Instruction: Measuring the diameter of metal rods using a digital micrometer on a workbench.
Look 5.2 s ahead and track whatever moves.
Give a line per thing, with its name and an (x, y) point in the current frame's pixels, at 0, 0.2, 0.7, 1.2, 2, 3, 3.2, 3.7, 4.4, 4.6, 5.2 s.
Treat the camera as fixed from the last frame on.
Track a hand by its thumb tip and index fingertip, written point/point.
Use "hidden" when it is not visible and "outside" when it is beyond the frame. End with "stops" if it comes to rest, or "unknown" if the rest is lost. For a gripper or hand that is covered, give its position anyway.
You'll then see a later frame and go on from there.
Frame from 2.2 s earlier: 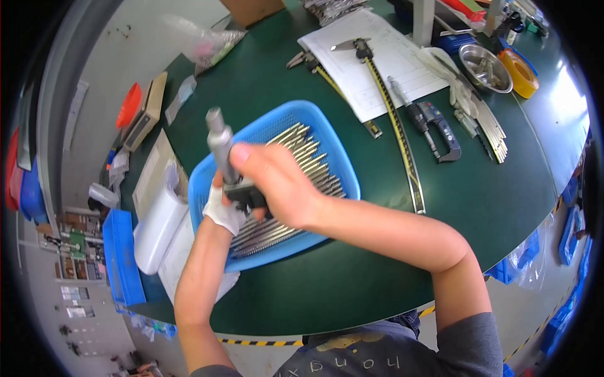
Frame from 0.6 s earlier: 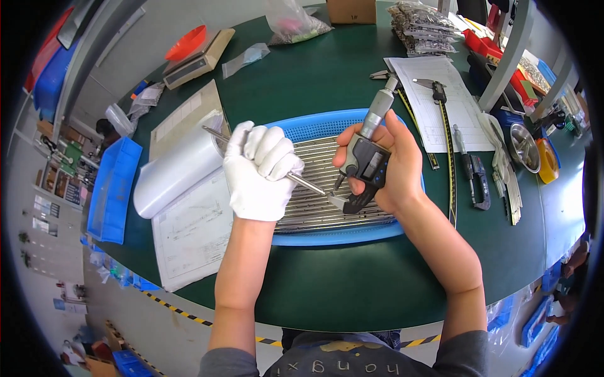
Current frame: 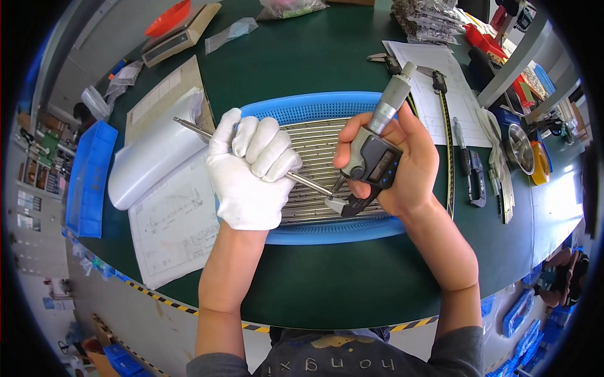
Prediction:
steel rod: (255, 157) (255, 156) (262, 151) (267, 139) (264, 141) (260, 144) (285, 149) (279, 148) (276, 148) (280, 148) (274, 146)
left hand: (236, 110)/(235, 157) (238, 111)/(237, 157) (261, 110)/(274, 131) (261, 112)/(269, 131) (253, 116)/(264, 132) (271, 112)/(265, 127) (302, 128)/(279, 138) (299, 126)/(275, 133) (297, 128)/(270, 128) (301, 130)/(277, 131) (310, 138)/(283, 146)
right hand: (409, 99)/(344, 134) (406, 99)/(342, 138) (404, 94)/(347, 139) (410, 92)/(349, 126) (408, 92)/(351, 124) (409, 98)/(352, 127) (414, 98)/(353, 129) (409, 97)/(354, 127) (411, 94)/(357, 123) (414, 91)/(362, 124) (408, 95)/(347, 125)

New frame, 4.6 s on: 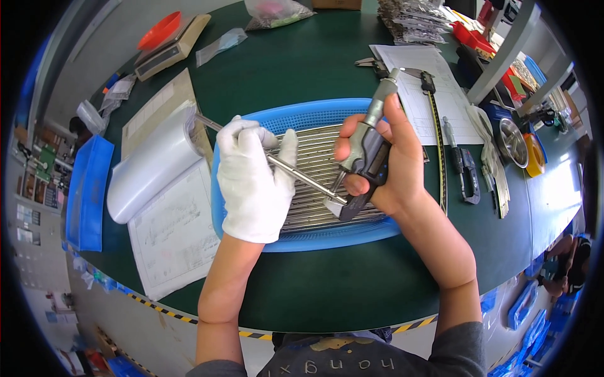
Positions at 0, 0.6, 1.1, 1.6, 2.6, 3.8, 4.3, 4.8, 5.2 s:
grey digital micrometer: (366, 152) (361, 156) (362, 157) (363, 156) (362, 156) (366, 154) (360, 152) (365, 153) (353, 155)
steel rod: (270, 158) (264, 156) (264, 157) (262, 156) (262, 151) (264, 152) (260, 152) (262, 151) (253, 151)
left hand: (290, 140)/(266, 142) (298, 147)/(273, 157) (300, 148)/(276, 154) (294, 145)/(271, 151) (252, 131)/(272, 145) (250, 135)/(271, 142) (249, 136)/(263, 145) (247, 135)/(265, 144) (239, 131)/(250, 139)
right hand: (397, 95)/(347, 131) (392, 99)/(332, 133) (395, 94)/(340, 137) (395, 98)/(335, 131) (397, 96)/(336, 133) (396, 93)/(345, 131) (392, 99)/(337, 129) (394, 94)/(343, 131) (390, 94)/(329, 135)

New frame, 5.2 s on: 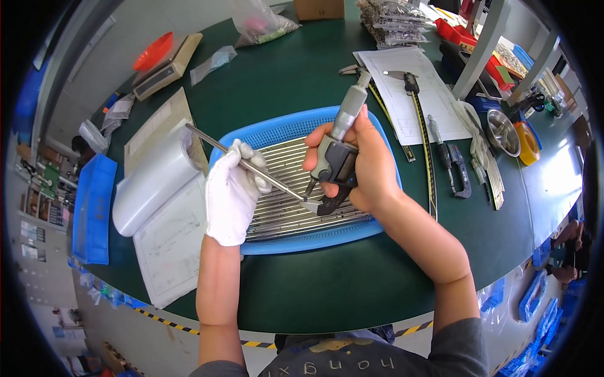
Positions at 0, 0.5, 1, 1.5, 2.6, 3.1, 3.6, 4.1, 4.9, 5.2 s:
grey digital micrometer: (336, 161) (303, 184) (340, 150) (345, 149) (339, 142) (335, 158) (348, 158) stops
steel rod: (246, 163) (274, 144) hidden hidden hidden hidden hidden hidden hidden hidden
steel rod: hidden hidden hidden (309, 218) (300, 200) (263, 171) (237, 149) (252, 157) (251, 159) (259, 159)
left hand: (233, 146)/(243, 152) (258, 156)/(258, 151) (272, 154)/(268, 152) (310, 223)/(306, 210) (296, 209)/(287, 201) (275, 170)/(273, 171) (207, 137)/(216, 136) (226, 142)/(236, 140) (226, 144)/(238, 142) (243, 141)/(259, 151)
right hand: (366, 101)/(313, 144) (317, 159)/(297, 188) (375, 102)/(316, 132) (382, 103)/(325, 125) (374, 105)/(323, 123) (371, 101)/(310, 135) (373, 109)/(328, 142) (378, 109)/(333, 139) (375, 103)/(329, 142) (375, 102)/(329, 142)

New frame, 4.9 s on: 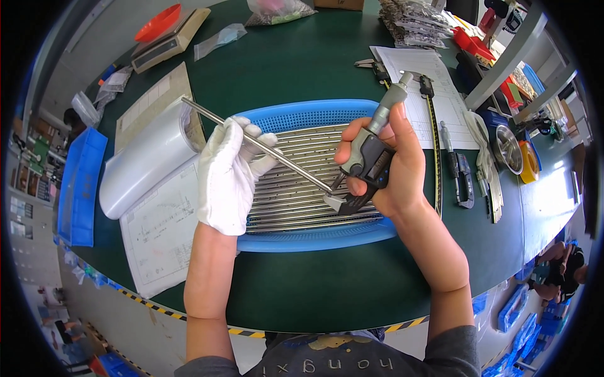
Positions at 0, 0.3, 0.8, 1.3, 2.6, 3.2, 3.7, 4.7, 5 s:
steel rod: (258, 144) (267, 145) (257, 152) (257, 152) (248, 144) (283, 157) (268, 155) (269, 156) (260, 152)
left hand: (232, 125)/(245, 124) (251, 123)/(267, 136) (252, 127)/(264, 149) (252, 128)/(264, 148) (231, 118)/(258, 138) (305, 149)/(289, 150) (289, 147)/(276, 147) (290, 150)/(275, 151) (284, 146)/(269, 147)
right hand: (403, 102)/(348, 136) (403, 101)/(348, 136) (395, 105)/(337, 137) (391, 108)/(337, 136) (395, 106)/(339, 130) (398, 105)/(348, 132) (399, 105)/(349, 133) (398, 102)/(342, 133) (400, 100)/(345, 134)

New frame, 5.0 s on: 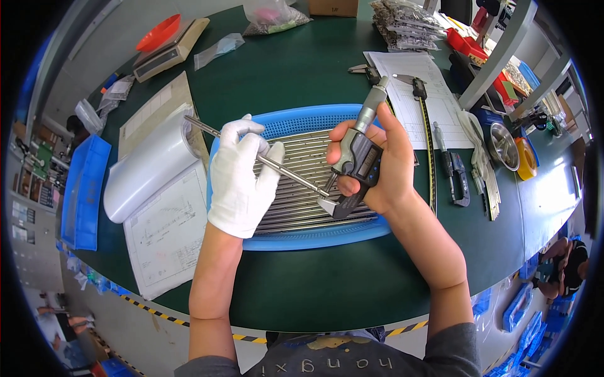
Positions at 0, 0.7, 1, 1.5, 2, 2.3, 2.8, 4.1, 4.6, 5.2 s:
grey digital micrometer: (359, 156) (358, 158) (357, 159) (353, 166) (358, 159) (354, 163) (340, 167) (389, 148) (356, 164) (345, 176)
steel rod: (257, 156) (257, 157) (257, 157) (255, 159) (230, 157) (250, 134) hidden hidden hidden hidden
steel rod: hidden hidden hidden hidden hidden hidden hidden (272, 107) (250, 157) (243, 173)
left hand: (279, 150)/(265, 152) (277, 149)/(263, 152) (279, 150)/(265, 151) (251, 140)/(254, 143) (226, 155)/(217, 119) (253, 134)/(247, 103) (288, 124)/(303, 117) (282, 102)/(288, 123) (231, 124)/(230, 157) (205, 135)/(221, 184)
right hand: (387, 102)/(336, 137) (385, 105)/(333, 136) (388, 100)/(336, 141) (383, 105)/(330, 147) (391, 108)/(337, 139) (393, 108)/(328, 142) (363, 112)/(313, 156) (417, 103)/(377, 107) (387, 110)/(332, 139) (371, 117)/(317, 154)

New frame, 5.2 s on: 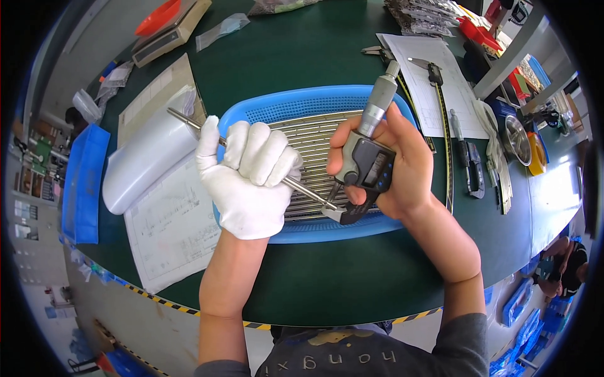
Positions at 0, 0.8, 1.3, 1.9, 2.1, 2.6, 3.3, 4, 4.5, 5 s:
grey digital micrometer: (367, 163) (371, 156) (373, 150) (377, 150) (378, 151) (376, 150) (377, 153) (395, 142) (405, 140) (409, 133)
steel rod: (253, 158) (265, 158) (272, 146) (266, 143) (268, 144) (261, 142) (268, 145) (284, 125) (291, 122) (274, 113)
left hand: (211, 117)/(228, 171) (242, 117)/(242, 163) (264, 117)/(286, 145) (262, 115)/(282, 146) (261, 115)/(284, 141) (249, 114)/(262, 133) (254, 115)/(264, 135) (262, 106)/(284, 107) (271, 105)/(293, 109) (245, 92)/(270, 102)
right hand: (396, 100)/(337, 138) (402, 92)/(346, 136) (406, 91)/(346, 128) (412, 90)/(352, 126) (412, 89)/(354, 129) (411, 91)/(349, 124) (409, 89)/(350, 132) (427, 85)/(380, 117) (435, 85)/(388, 112) (432, 88)/(384, 104)

